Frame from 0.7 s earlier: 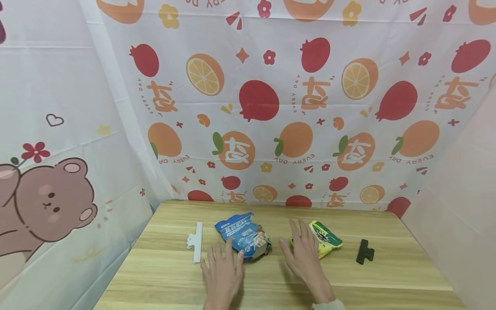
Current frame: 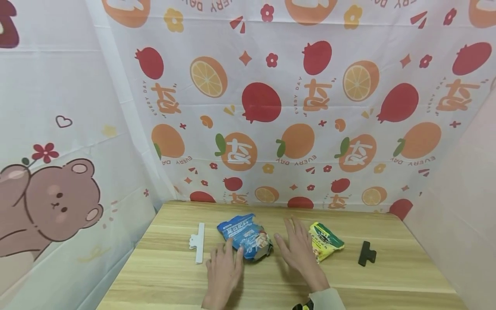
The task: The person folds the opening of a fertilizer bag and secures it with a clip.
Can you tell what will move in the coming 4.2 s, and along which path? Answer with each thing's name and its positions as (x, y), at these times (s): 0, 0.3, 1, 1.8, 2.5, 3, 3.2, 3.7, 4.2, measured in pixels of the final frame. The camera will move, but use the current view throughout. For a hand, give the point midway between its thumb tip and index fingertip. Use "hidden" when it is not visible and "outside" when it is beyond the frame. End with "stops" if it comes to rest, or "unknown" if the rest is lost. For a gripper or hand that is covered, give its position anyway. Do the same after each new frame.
right hand: (267, 227) (264, 227) (257, 224) (249, 226) (247, 229) stops

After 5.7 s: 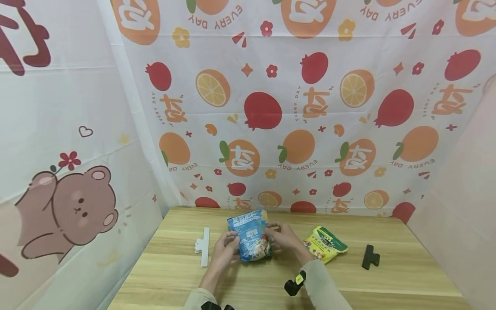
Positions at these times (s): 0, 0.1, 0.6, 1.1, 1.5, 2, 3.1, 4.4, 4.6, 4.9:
right hand: (253, 229) (253, 229) (252, 230) (251, 230) (251, 229) (251, 229) (252, 232) (259, 221) (260, 218) (259, 214)

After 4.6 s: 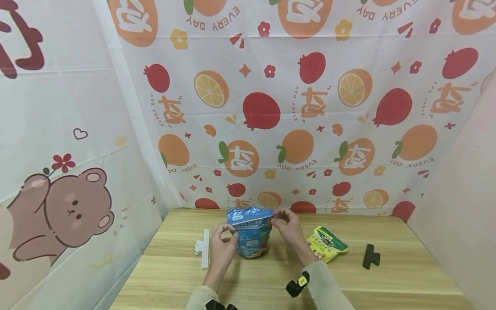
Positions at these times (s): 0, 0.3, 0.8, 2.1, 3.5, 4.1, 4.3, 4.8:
left hand: (222, 233) (224, 231) (226, 227) (239, 222) (238, 225) stops
right hand: (260, 218) (258, 215) (254, 212) (241, 220) (238, 224) stops

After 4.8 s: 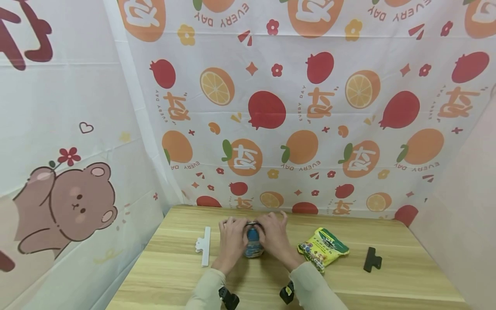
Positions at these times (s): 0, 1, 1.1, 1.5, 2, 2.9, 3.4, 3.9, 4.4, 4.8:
left hand: (238, 226) (236, 230) (236, 230) (233, 230) (228, 229) (227, 231) (225, 232) (225, 231) (221, 234) (221, 232)
right hand: (240, 226) (243, 228) (244, 228) (247, 229) (250, 229) (253, 228) stops

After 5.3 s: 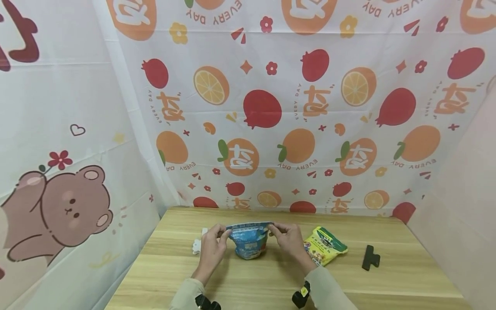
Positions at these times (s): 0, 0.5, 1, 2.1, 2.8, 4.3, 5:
left hand: (215, 234) (217, 230) (217, 230) (249, 226) (256, 227) (247, 226) (241, 226)

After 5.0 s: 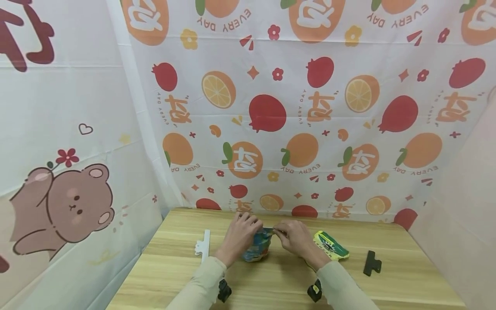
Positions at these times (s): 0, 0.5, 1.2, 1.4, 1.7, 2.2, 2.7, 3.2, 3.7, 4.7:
left hand: (244, 228) (242, 228) (239, 228) (239, 228) (238, 228) (235, 228) (230, 228) (226, 228) (226, 229) (206, 234)

